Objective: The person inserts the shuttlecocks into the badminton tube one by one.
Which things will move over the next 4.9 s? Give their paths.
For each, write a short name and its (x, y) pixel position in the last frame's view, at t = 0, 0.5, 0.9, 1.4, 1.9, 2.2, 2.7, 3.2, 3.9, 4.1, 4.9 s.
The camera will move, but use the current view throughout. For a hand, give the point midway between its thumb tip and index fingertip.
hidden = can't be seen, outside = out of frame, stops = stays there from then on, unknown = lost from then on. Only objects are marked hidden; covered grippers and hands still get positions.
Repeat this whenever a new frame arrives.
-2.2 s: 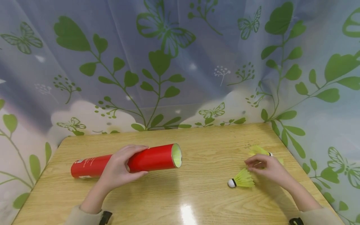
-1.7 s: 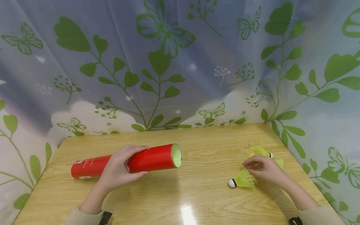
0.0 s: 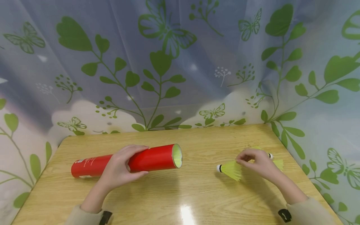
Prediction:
yellow shuttlecock: (231, 169) (218, 161) (210, 155) (198, 153) (188, 157) (183, 158) (180, 157) (178, 157) (177, 156) (177, 157) hidden
right hand: (234, 159) (222, 150) (216, 144) (206, 141) (193, 144) (188, 144) (184, 146) (180, 145) (177, 147) (179, 146) (209, 140)

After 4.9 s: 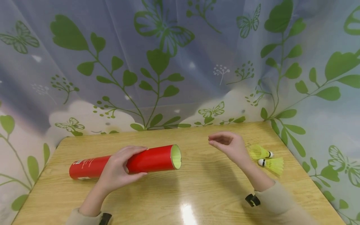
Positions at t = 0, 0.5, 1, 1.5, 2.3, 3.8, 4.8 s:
yellow shuttlecock: (260, 153) (260, 153) (260, 153) (260, 153) (260, 152) (235, 139) (192, 149)
right hand: (208, 139) (233, 138) (251, 142) (255, 144) (262, 144) (239, 130) (199, 136)

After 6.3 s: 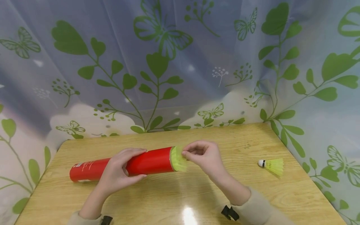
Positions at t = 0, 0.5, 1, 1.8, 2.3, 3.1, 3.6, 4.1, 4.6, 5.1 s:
right hand: (183, 152) (176, 155) (175, 154) (206, 145) (241, 145) (278, 157) (284, 162) (279, 167) (276, 167) (275, 165)

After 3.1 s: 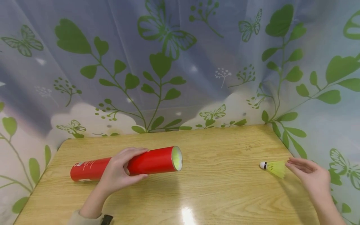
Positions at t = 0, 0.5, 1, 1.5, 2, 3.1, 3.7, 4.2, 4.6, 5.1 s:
yellow shuttlecock: (273, 167) (273, 167) (273, 167) (273, 167) (274, 168) (251, 151) (229, 146) (207, 147) (194, 153) (184, 157)
right hand: (280, 159) (286, 165) (281, 169) (278, 169) (277, 167) (256, 146) (234, 141) (213, 144) (199, 151) (187, 157)

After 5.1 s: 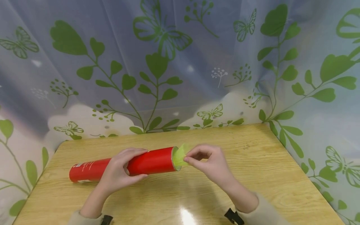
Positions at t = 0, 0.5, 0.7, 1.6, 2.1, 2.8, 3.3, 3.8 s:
left hand: (149, 160) (150, 161) (150, 160) (148, 160) (148, 159) (148, 160) (151, 160) (160, 159)
right hand: (185, 157) (179, 158) (178, 157) (177, 157) (174, 158) (173, 160) (185, 156) (201, 156)

